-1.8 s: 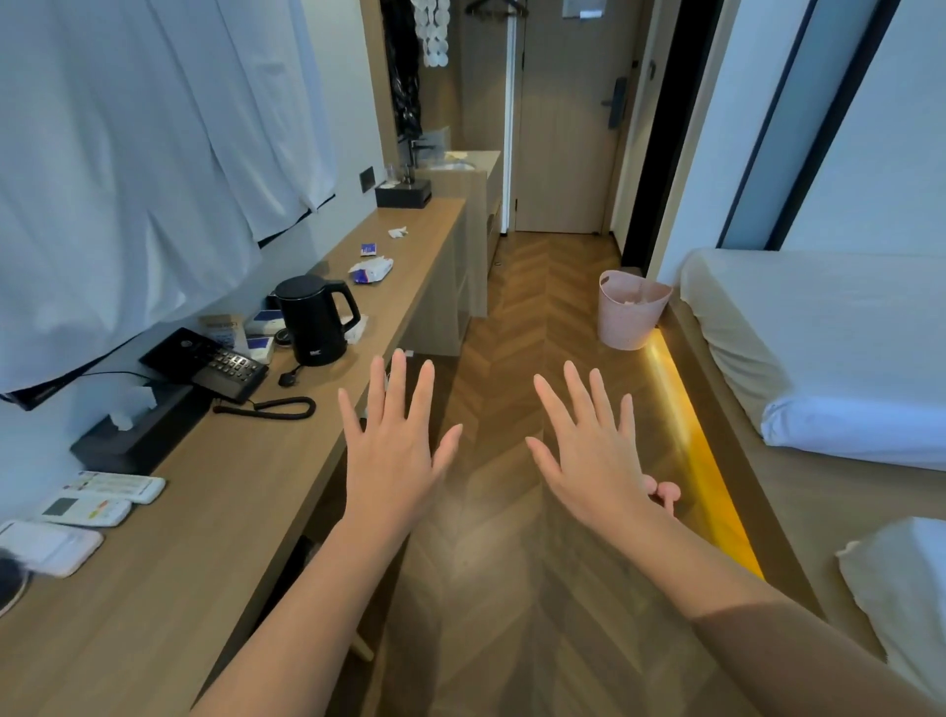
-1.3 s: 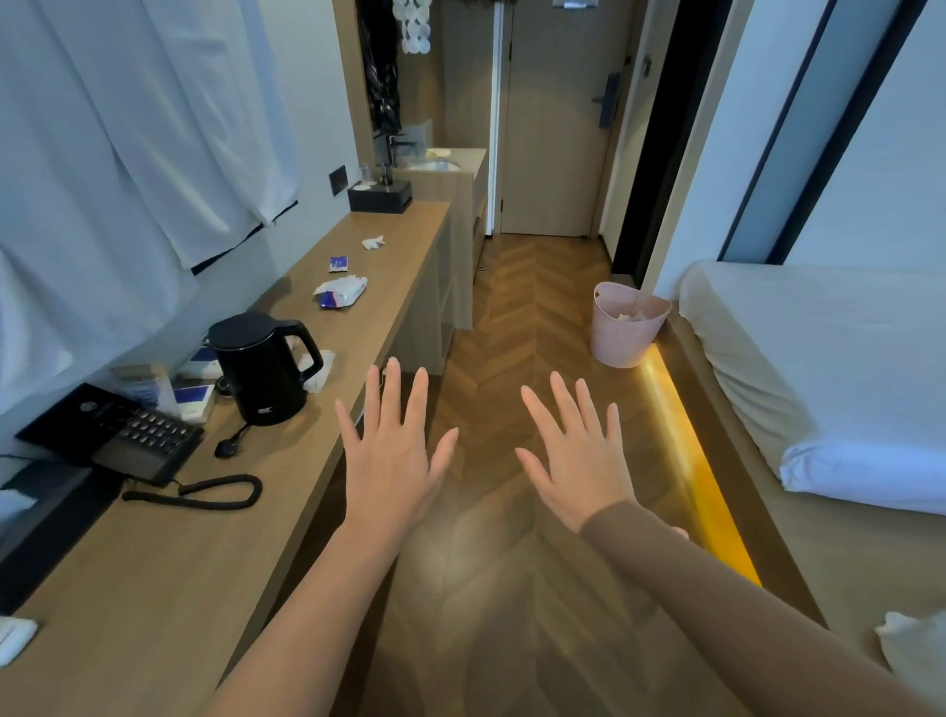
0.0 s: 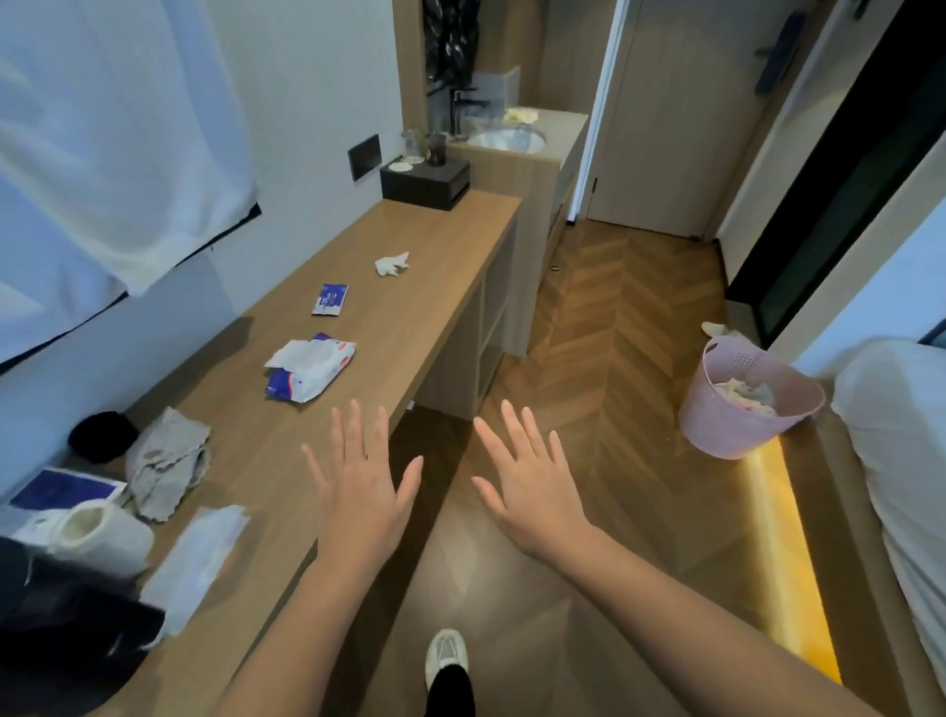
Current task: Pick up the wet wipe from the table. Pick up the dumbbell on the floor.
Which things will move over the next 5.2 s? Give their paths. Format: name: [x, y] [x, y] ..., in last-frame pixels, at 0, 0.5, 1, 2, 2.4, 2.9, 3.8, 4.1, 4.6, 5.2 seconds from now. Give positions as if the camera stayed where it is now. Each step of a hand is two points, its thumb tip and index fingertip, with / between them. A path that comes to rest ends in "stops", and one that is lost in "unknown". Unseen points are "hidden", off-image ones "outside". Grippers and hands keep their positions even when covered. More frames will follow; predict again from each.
white wet wipe: [313, 362] [313, 362] [313, 362] [314, 361] [325, 337] [361, 315] [572, 356] [656, 406] [737, 522] [922, 671]
left hand: [416, 451]/[376, 402] [399, 347]/[370, 319] [348, 345]/[306, 337] [299, 364]/[300, 364] [318, 341]/[310, 329] [344, 312]/[350, 310] [566, 341]/[568, 350] [651, 390]/[638, 398] [744, 501]/[724, 491] [927, 644]/[899, 630]
right hand: [471, 468]/[478, 412] [433, 356]/[434, 322] [364, 334]/[348, 309] [330, 351]/[329, 351] [329, 329]/[329, 339] [370, 314]/[362, 311] [592, 349]/[581, 356] [686, 402]/[666, 417] [774, 543]/[739, 543] outside/[939, 679]

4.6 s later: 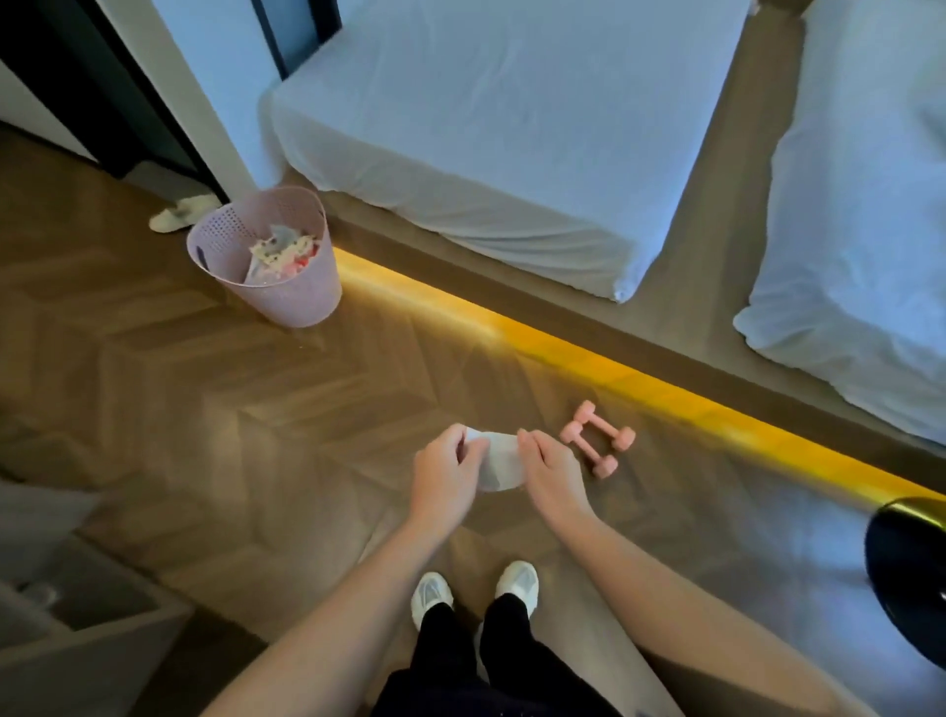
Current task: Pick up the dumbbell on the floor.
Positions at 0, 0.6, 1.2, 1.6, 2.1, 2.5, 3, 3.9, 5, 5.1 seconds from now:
white wet wipe: [497, 460] [631, 365] [650, 233] [642, 232] [668, 238] [634, 300] [597, 387] [585, 389] [587, 444] [610, 448]
pink dumbbell: [590, 449] [590, 449] [590, 449] [590, 449] [590, 449] [590, 449] [590, 449] [590, 449] [621, 468] [643, 471]
left hand: [477, 442]/[466, 465] [609, 353]/[602, 370] [627, 231]/[631, 232] [613, 244]/[624, 239] [641, 252]/[653, 246] [621, 319]/[631, 308] [596, 404]/[592, 404] [590, 410]/[591, 411] [615, 432]/[609, 447] [639, 430]/[626, 453]
right hand: [523, 433]/[516, 466] [643, 350]/[631, 362] [660, 226]/[654, 229] [637, 220]/[639, 224] [650, 231]/[650, 243] [621, 301]/[622, 303] [587, 384]/[587, 388] [573, 390]/[576, 391] [574, 443]/[582, 450] [596, 447]/[609, 455]

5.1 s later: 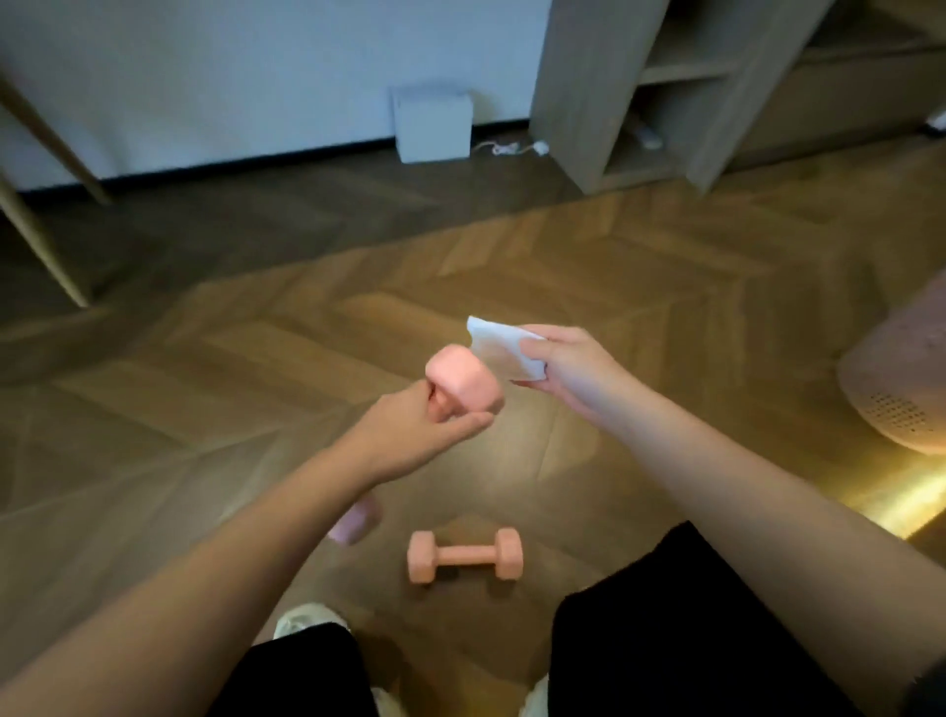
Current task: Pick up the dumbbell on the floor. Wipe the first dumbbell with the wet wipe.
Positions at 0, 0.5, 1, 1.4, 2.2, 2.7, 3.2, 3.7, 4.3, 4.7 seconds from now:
white wet wipe: [504, 349] [447, 309] [418, 337] [395, 325] [394, 336] [389, 337] [385, 330] [380, 324] [419, 336] [429, 337]
pink dumbbell: [405, 441] [373, 406] [331, 426] [317, 420] [341, 425] [345, 440] [342, 437] [343, 436] [343, 424] [345, 421]
left hand: [491, 417]/[462, 408] [453, 351]/[421, 358] [420, 388]/[382, 381] [399, 392]/[365, 388] [419, 402]/[387, 404] [410, 383]/[383, 406] [397, 376]/[380, 402] [388, 365]/[369, 402] [378, 349]/[363, 394] [384, 349]/[368, 390]
right hand: [517, 351]/[496, 338] [467, 326]/[432, 300] [434, 351]/[397, 335] [418, 349]/[383, 329] [424, 351]/[390, 334] [421, 351]/[385, 334] [420, 350]/[384, 326] [416, 347]/[382, 324] [437, 342]/[400, 335] [439, 341]/[409, 325]

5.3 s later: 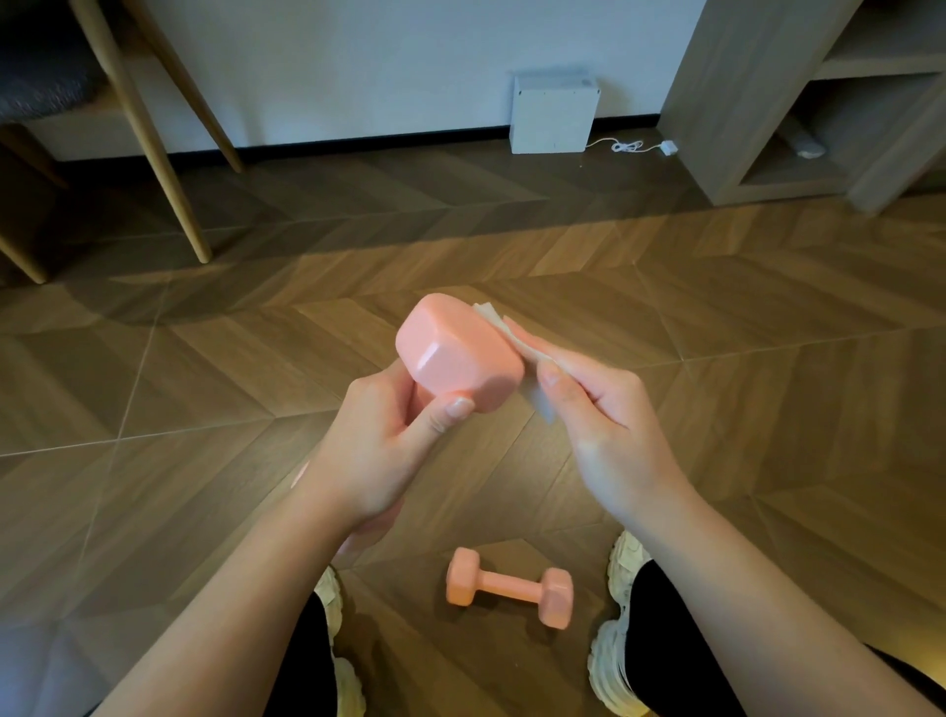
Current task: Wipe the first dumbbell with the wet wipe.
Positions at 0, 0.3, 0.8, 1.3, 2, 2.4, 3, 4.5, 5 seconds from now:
white wet wipe: [517, 350] [509, 335] [502, 338] [515, 360] [506, 369] [493, 352] [487, 354] [472, 398] [442, 394]
pink dumbbell: [406, 432] [415, 444] [413, 445] [414, 450] [409, 456] [428, 478] [421, 474] [396, 462] [430, 391]
left hand: [474, 386]/[447, 416] [488, 414]/[450, 430] [484, 415]/[444, 439] [458, 390]/[440, 452] [446, 383]/[438, 443] [489, 422]/[458, 467] [488, 404]/[459, 457] [505, 496]/[468, 444] [464, 435]/[427, 433]
right hand: [539, 372]/[503, 332] [536, 361]/[498, 329] [527, 366]/[491, 337] [544, 384]/[502, 352] [538, 400]/[489, 370] [527, 384]/[485, 356] [525, 387]/[484, 351] [479, 434]/[461, 423] [517, 399]/[515, 406]

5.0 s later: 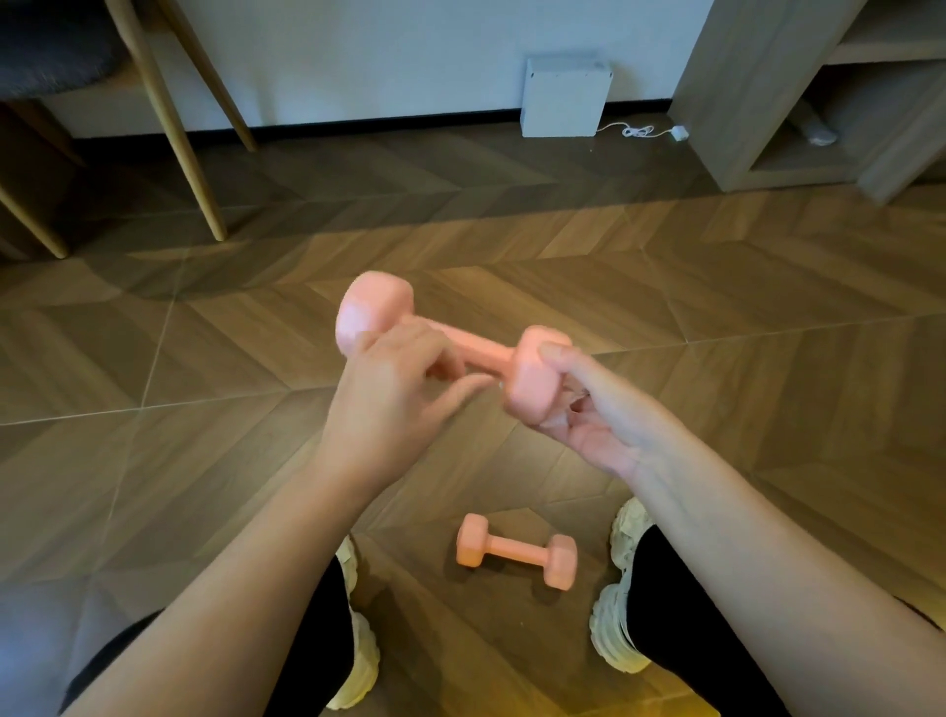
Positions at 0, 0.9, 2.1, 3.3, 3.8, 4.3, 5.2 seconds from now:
white wet wipe: [470, 343] [411, 326] [465, 364] [451, 384] [455, 367] [474, 344] [480, 362]
pink dumbbell: [455, 346] [316, 334] [367, 336] [357, 348] [357, 343] [362, 342] [367, 335]
left hand: [488, 383]/[454, 382] [334, 280]/[311, 320] [345, 273]/[339, 302] [334, 286]/[325, 319] [330, 284]/[320, 314] [342, 282]/[332, 311] [347, 272]/[336, 305]
right hand: [535, 356]/[532, 364] [443, 350]/[418, 322] [452, 377]/[436, 329] [436, 401]/[442, 315] [448, 374]/[446, 302] [475, 340]/[484, 296] [471, 337]/[471, 328]

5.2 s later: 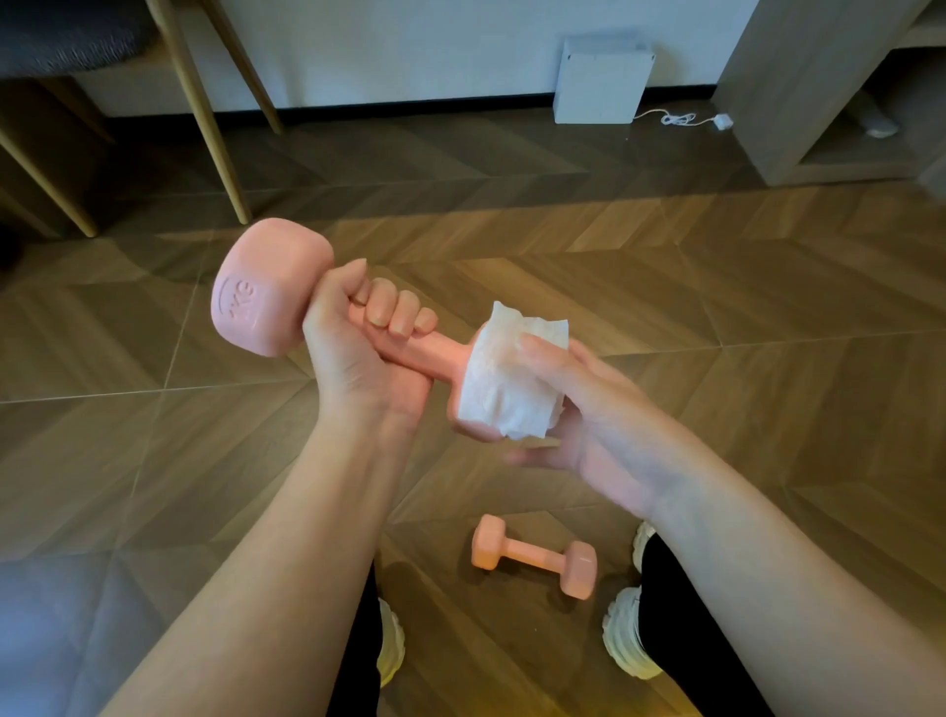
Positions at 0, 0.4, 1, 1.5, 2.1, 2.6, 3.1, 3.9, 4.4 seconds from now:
white wet wipe: [513, 373] [509, 379] [499, 387] [492, 403] [494, 390] [498, 404] [484, 409] [496, 402] [502, 397]
pink dumbbell: [392, 337] [398, 348] [399, 337] [411, 344] [407, 345] [414, 341] [403, 347] [397, 328] [410, 321]
left hand: [372, 267]/[359, 305] [378, 264]/[370, 304] [370, 249]/[373, 289] [336, 236]/[395, 280] [324, 244]/[379, 304] [333, 241]/[400, 294] [307, 255]/[385, 299] [289, 241]/[388, 282] [294, 229]/[396, 277]
right hand: [508, 348]/[503, 332] [484, 373]/[473, 358] [468, 403]/[488, 324] [449, 421]/[472, 359] [456, 395]/[464, 358] [465, 413]/[474, 363] [444, 422]/[466, 359] [469, 403]/[452, 378] [474, 407]/[480, 348]

